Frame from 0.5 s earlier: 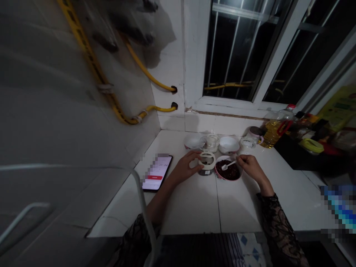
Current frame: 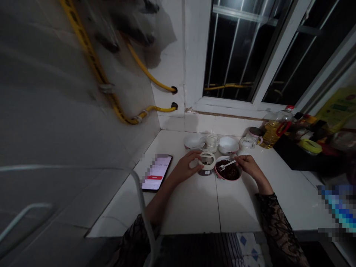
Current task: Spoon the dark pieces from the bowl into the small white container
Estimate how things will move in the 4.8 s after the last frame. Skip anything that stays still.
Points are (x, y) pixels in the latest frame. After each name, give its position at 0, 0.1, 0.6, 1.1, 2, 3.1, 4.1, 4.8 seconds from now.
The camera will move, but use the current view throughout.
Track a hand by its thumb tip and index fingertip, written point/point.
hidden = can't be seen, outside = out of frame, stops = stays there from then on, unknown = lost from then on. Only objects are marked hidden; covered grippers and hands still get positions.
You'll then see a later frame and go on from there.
small white plastic spoon: (229, 165) (228, 165) (229, 165) (220, 156) (227, 164) (230, 163) (230, 163) (217, 158)
right hand: (232, 156)/(237, 166) (231, 157)/(236, 167) (234, 157)/(238, 166) (228, 152)/(228, 163) (230, 157)/(235, 168) (236, 157)/(242, 165) (235, 156)/(241, 165) (224, 155)/(228, 165)

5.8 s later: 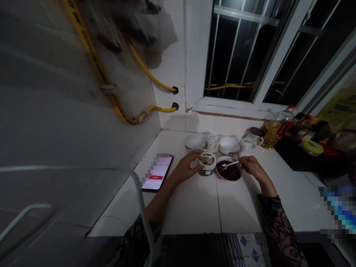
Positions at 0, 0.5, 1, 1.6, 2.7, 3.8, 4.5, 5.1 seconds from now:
small white plastic spoon: (230, 165) (231, 165) (219, 158) (228, 165) (229, 158) (228, 165) (231, 162) (217, 160)
right hand: (235, 158)/(241, 166) (236, 158)/(242, 166) (226, 155)/(228, 165) (232, 159)/(238, 169) (237, 152)/(240, 163) (232, 158)/(238, 168) (236, 156)/(241, 165) (222, 157)/(224, 167)

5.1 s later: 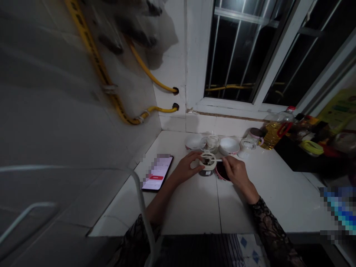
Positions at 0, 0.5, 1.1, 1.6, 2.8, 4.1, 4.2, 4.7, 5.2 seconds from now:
small white plastic spoon: (217, 160) (229, 162) (227, 166) (229, 164) (230, 168) (227, 156) (224, 155) (229, 157) (230, 164)
right hand: (222, 158)/(225, 167) (234, 156)/(240, 167) (231, 160)/(237, 170) (236, 159)/(241, 167) (235, 159)/(241, 169) (234, 149)/(237, 159) (233, 147)/(233, 158) (237, 151)/(236, 159) (235, 156)/(238, 166)

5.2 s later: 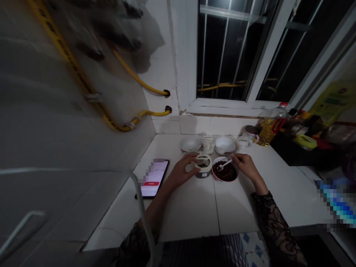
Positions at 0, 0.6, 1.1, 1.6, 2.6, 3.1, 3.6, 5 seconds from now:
small white plastic spoon: (226, 164) (228, 162) (228, 162) (226, 164) (224, 155) (225, 158) (225, 162) (217, 155)
right hand: (231, 155)/(234, 165) (233, 154)/(239, 163) (233, 155)/(237, 164) (231, 156)/(233, 165) (231, 149)/(233, 159) (231, 152)/(231, 160) (231, 154)/(234, 163) (226, 149)/(228, 159)

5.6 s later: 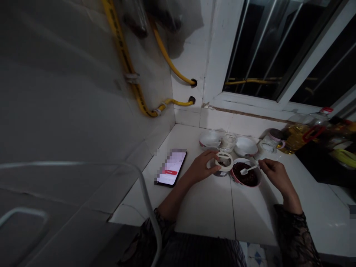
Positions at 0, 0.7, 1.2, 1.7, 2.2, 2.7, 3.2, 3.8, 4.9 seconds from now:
small white plastic spoon: (250, 168) (247, 171) (249, 169) (246, 156) (251, 163) (247, 168) (248, 168) (249, 167) (250, 163)
right hand: (256, 160)/(261, 171) (251, 164)/(256, 174) (256, 161)/(261, 172) (258, 152)/(256, 165) (261, 157)/(261, 167) (255, 160)/(258, 171) (257, 161)/(260, 171) (257, 161)/(260, 171) (259, 156)/(262, 167)

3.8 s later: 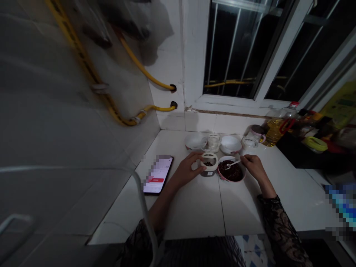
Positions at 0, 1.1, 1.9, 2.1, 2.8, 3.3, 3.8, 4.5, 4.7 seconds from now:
small white plastic spoon: (233, 163) (234, 159) (232, 158) (227, 165) (232, 163) (226, 155) (233, 160) (231, 164) (231, 163)
right hand: (240, 156)/(244, 165) (240, 152)/(245, 161) (240, 152)/(240, 161) (232, 158)/(233, 166) (240, 155)/(243, 164) (236, 150)/(236, 161) (240, 153)/(241, 162) (236, 155)/(241, 166) (238, 155)/(244, 165)

